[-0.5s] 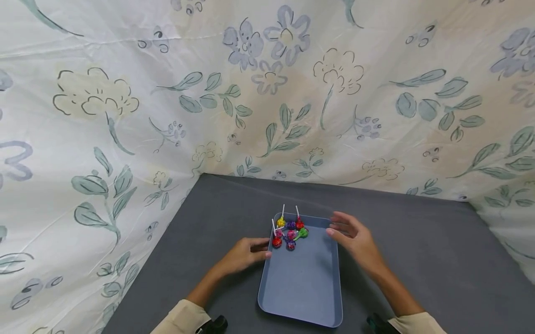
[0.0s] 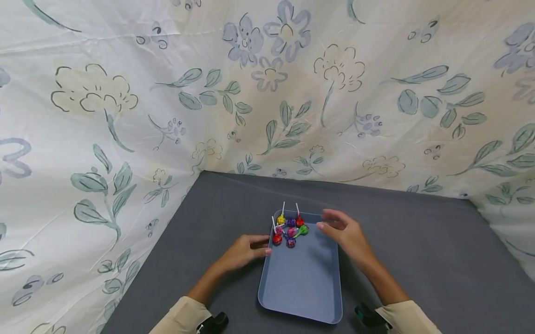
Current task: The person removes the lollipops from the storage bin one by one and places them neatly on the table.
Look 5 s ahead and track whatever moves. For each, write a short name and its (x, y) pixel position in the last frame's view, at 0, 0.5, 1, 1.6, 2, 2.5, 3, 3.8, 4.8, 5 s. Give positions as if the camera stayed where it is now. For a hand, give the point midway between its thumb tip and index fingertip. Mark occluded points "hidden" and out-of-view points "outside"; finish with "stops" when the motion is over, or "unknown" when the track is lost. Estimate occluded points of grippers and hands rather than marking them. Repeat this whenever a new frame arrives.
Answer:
green lollipop: (302, 231) (302, 231) (302, 231) (302, 231) (302, 231) (300, 230) (300, 231) (301, 230) (312, 225) (315, 225)
right hand: (323, 218) (316, 214) (312, 212) (307, 215) (304, 220) (304, 228) (304, 230) (307, 229) (318, 225) (321, 225)

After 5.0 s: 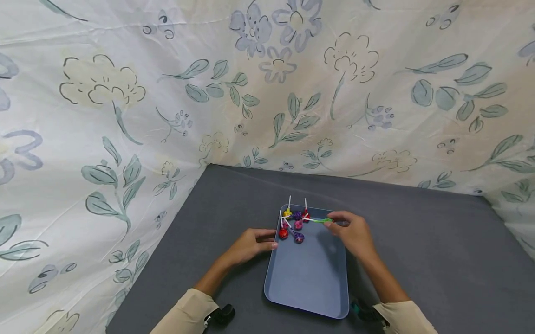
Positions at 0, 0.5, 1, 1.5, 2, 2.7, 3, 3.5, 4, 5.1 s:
green lollipop: (323, 221) (336, 224) (349, 226) (363, 230) (377, 234) (391, 238) (395, 239) (393, 239) (393, 239) (388, 240)
right hand: (329, 220) (341, 224) (355, 226) (369, 231) (383, 234) (399, 238) (404, 239) (403, 239) (403, 238) (381, 226)

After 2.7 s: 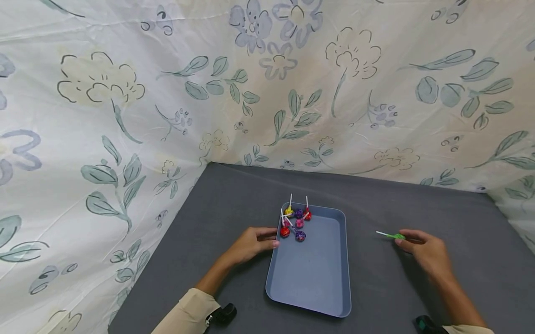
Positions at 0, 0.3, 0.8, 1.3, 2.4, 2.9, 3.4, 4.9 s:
right hand: (402, 236) (406, 237) (406, 238) (405, 236) (383, 224) (369, 221) (357, 216) (325, 212)

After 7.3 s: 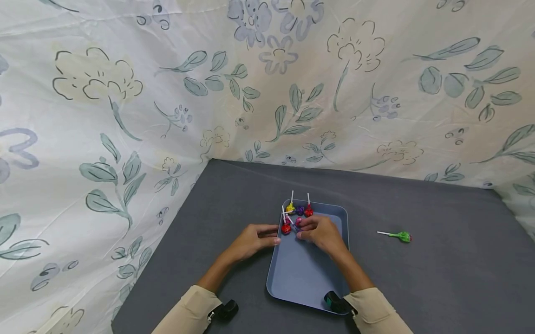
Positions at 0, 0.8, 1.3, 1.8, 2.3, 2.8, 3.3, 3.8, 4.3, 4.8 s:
purple lollipop: (299, 230) (301, 223) (308, 219) (316, 219) (325, 220) (337, 222) (350, 226) (366, 232) (379, 237) (389, 241)
right hand: (301, 232) (306, 226) (312, 222) (320, 219) (329, 219) (341, 221) (355, 225) (370, 230) (384, 236) (394, 240)

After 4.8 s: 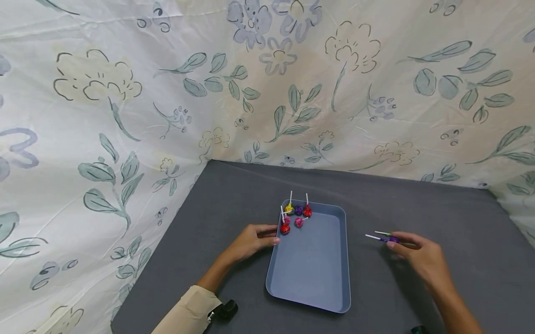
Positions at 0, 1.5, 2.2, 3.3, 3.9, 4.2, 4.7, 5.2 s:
purple lollipop: (386, 240) (399, 248) (396, 249) (399, 240) stops
right hand: (391, 240) (409, 246) (407, 245) (393, 231) (374, 224) (367, 219) (349, 216) (338, 214)

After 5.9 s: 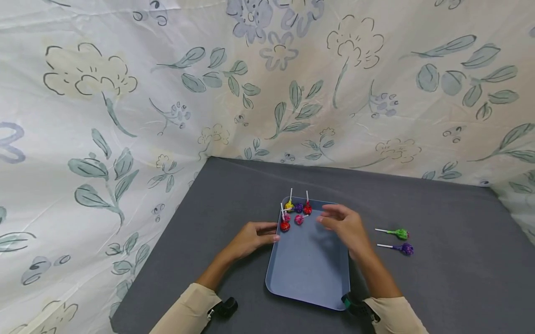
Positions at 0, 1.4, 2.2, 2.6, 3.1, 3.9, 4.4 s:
pink lollipop: (299, 220) (299, 220) (299, 219) (298, 218) (300, 216) (303, 211) (311, 213)
right hand: (322, 212) (305, 217) (300, 220) (299, 219) (301, 216) (304, 213) (315, 211)

